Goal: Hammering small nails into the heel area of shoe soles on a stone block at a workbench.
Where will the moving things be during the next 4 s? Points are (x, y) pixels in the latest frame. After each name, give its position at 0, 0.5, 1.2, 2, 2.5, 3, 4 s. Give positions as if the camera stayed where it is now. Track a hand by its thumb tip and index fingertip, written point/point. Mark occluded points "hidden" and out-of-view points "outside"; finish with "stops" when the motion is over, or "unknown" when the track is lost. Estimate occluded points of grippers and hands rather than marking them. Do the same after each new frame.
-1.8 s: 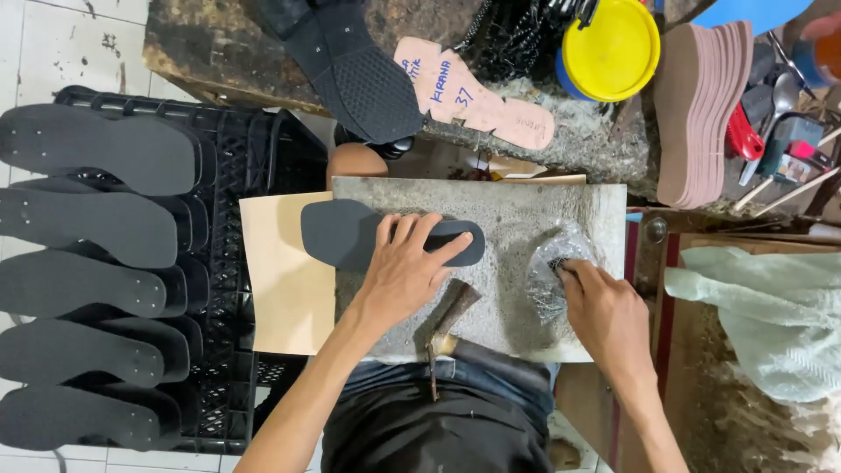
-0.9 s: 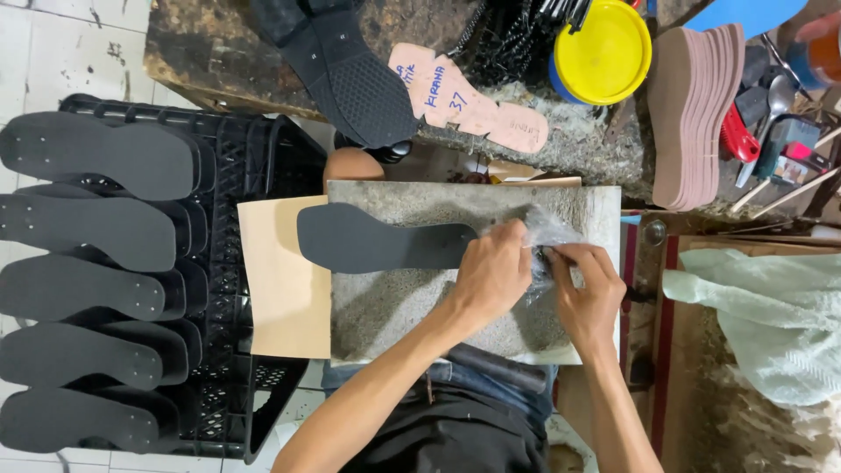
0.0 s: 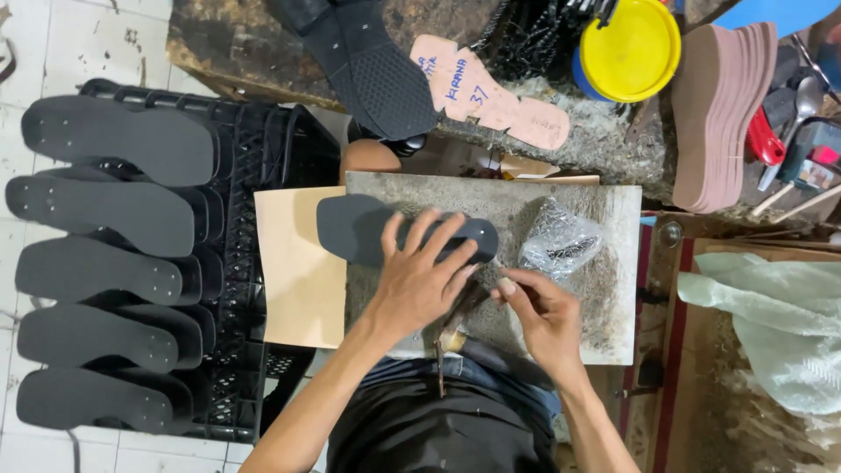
cobbler's hammer: (478, 351) (478, 351) (546, 331) (543, 301) (599, 366) (525, 284) (478, 352)
left hand: (471, 264)/(473, 248) (482, 291)/(481, 286) (483, 253)/(487, 258) (484, 261)/(478, 260) (463, 262)/(465, 219) (451, 261)/(460, 219) (454, 258)/(478, 252)
right hand: (507, 286)/(501, 273) (501, 292)/(499, 285) (531, 355)/(531, 340) (525, 323)/(532, 306) (577, 377)/(540, 332) (513, 311)/(519, 301) (483, 362)/(497, 344)

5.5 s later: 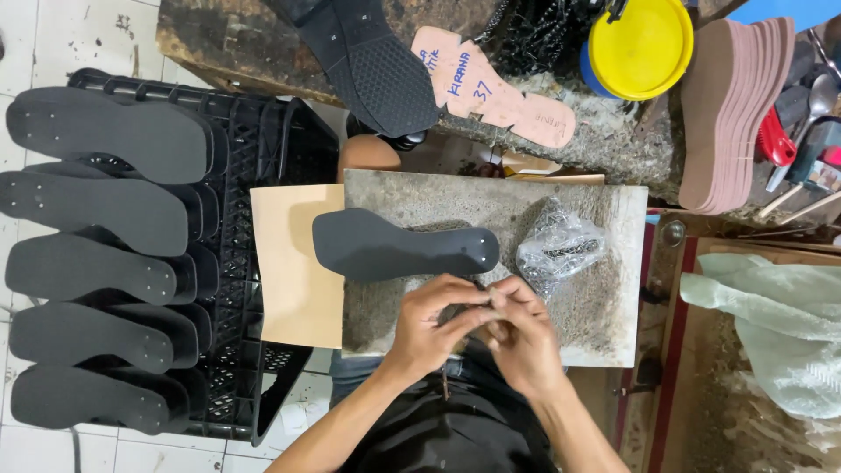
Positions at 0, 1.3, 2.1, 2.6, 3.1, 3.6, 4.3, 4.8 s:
black heeled shoe sole: (402, 248) (394, 246) (390, 248) (391, 253) (386, 243) (397, 249) (399, 233) (400, 234)
cobbler's hammer: (470, 347) (520, 331) (505, 280) (553, 329) (583, 375) (482, 285) (474, 350) (474, 350)
left hand: (490, 316)/(489, 298) (460, 242)/(456, 253) (452, 242)/(449, 252) (434, 279)/(429, 233) (431, 278)/(430, 231) (427, 277)/(432, 234) (432, 261)/(457, 238) (467, 275)/(474, 250)
right hand: (497, 296)/(497, 308) (505, 356)/(509, 333) (497, 307)/(508, 283) (543, 346)/(531, 349) (564, 371)/(532, 342) (486, 317)/(507, 307) (551, 265)/(560, 250) (566, 262)/(574, 260)

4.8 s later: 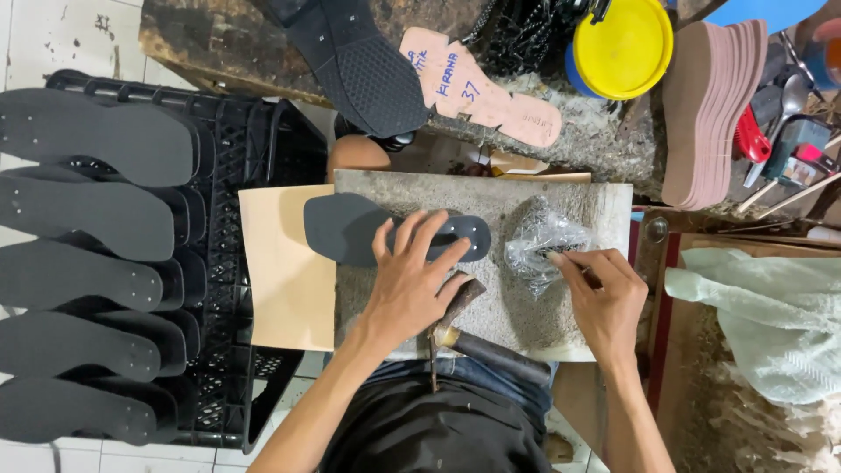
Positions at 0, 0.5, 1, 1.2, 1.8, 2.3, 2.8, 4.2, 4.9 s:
cobbler's hammer: (473, 347) (473, 347) (468, 343) (467, 344) (504, 332) (509, 295) (510, 294) (484, 285) (467, 330)
left hand: (460, 274)/(466, 249) (478, 316)/(480, 305) (452, 256)/(455, 256) (450, 249)/(454, 254) (451, 250)/(448, 255) (448, 252)/(449, 253) (447, 252)/(451, 255) (422, 263)/(425, 222) (423, 253)/(434, 230)
right hand: (556, 258)/(564, 256) (489, 299)/(492, 316) (459, 357)/(472, 331) (459, 363)/(470, 332) (498, 357)/(504, 328) (492, 320)/(497, 309) (497, 324)/(505, 303) (478, 308)/(486, 288) (469, 348)/(486, 324)

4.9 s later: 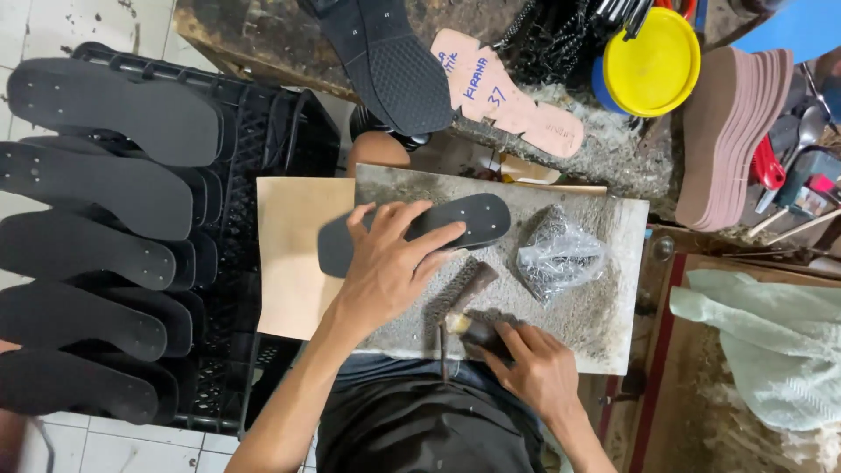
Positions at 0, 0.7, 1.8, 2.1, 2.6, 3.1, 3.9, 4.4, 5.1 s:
black heeled shoe sole: (414, 234) (451, 244) (91, 274) (96, 260) (79, 254) (89, 257) stops
black heeled shoe sole: (396, 59) (396, 59) (396, 59) (396, 59) (396, 59) (396, 59) (418, 65) (448, 290) (487, 352)
cobbler's hammer: (478, 332) (461, 316) stops
left hand: (447, 252)/(459, 230) (432, 286)/(432, 268) (54, 276)/(53, 274) (78, 261)/(71, 259) (66, 257)/(48, 258) (80, 272)/(45, 272) (390, 206)/(394, 185) (417, 246)/(447, 231) (487, 348)/(487, 326)
right hand: (480, 351)/(498, 328) (484, 313)/(509, 293) (153, 307)/(164, 266) (151, 285)/(167, 255) (148, 282)/(159, 254) (222, 239)/(219, 224) (388, 139)/(445, 69) (457, 362)/(493, 293) (510, 345)/(530, 282)

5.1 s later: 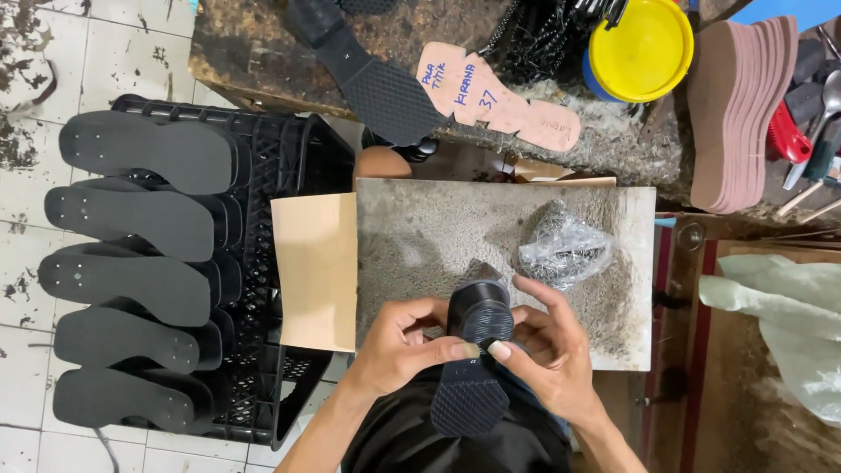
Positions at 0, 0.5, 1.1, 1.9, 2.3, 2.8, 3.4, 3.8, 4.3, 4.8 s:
black heeled shoe sole: (474, 352) (466, 339) (436, 262) (391, 242) (402, 241) (402, 242) (397, 240) stops
cobbler's hammer: (461, 316) (461, 316) (461, 316) (461, 316) (461, 316) (461, 316) (508, 340) (535, 285) (553, 288) (547, 275)
left hand: (470, 347)/(473, 326) (457, 280)/(449, 279) (480, 263)/(478, 237) (465, 267)/(468, 239) (485, 274)/(482, 243) (491, 288)/(489, 282) (475, 237)/(478, 237) (475, 238)/(477, 238) (469, 234)/(474, 243) (472, 270)/(457, 227)
right hand: (496, 343)/(513, 280) (497, 288)/(495, 256) (559, 264)/(564, 251) (568, 261)/(567, 259) (592, 269)/(591, 278) (508, 287)/(502, 304) (511, 363)/(514, 334) (526, 320)/(536, 292) (536, 313)/(535, 334) (532, 310)/(533, 321)

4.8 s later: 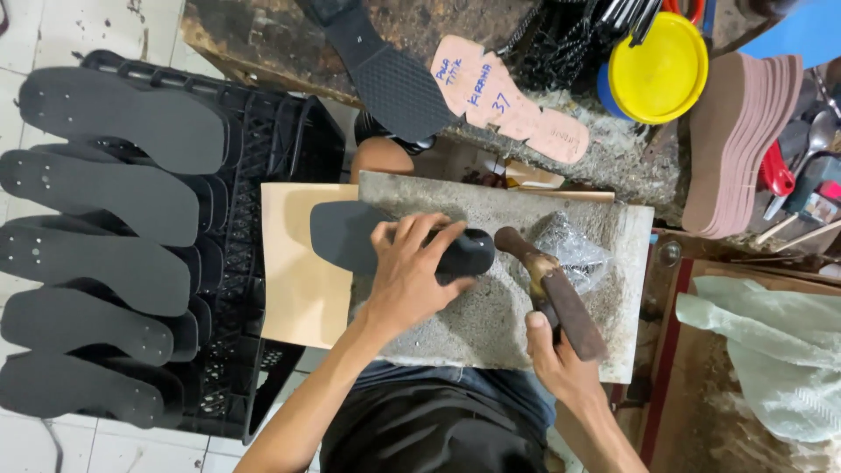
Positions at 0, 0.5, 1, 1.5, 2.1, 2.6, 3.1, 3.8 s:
cobbler's hammer: (552, 286) (553, 302) (533, 300) (490, 357) (496, 360) (496, 360) (496, 360) (531, 355)
left hand: (474, 275)/(463, 231) (456, 280)/(453, 230) (461, 280)/(454, 227) (458, 270)/(485, 244) (461, 270)/(481, 248) (507, 324)/(505, 296) (487, 294)/(484, 284) (484, 268)/(483, 261)
right hand: (533, 320)/(531, 330) (529, 325)/(532, 344) (522, 307)/(513, 318) (499, 371)/(513, 350) (560, 274)/(561, 269) (562, 307)/(561, 314) (509, 330)/(501, 320) (519, 378)/(532, 363)

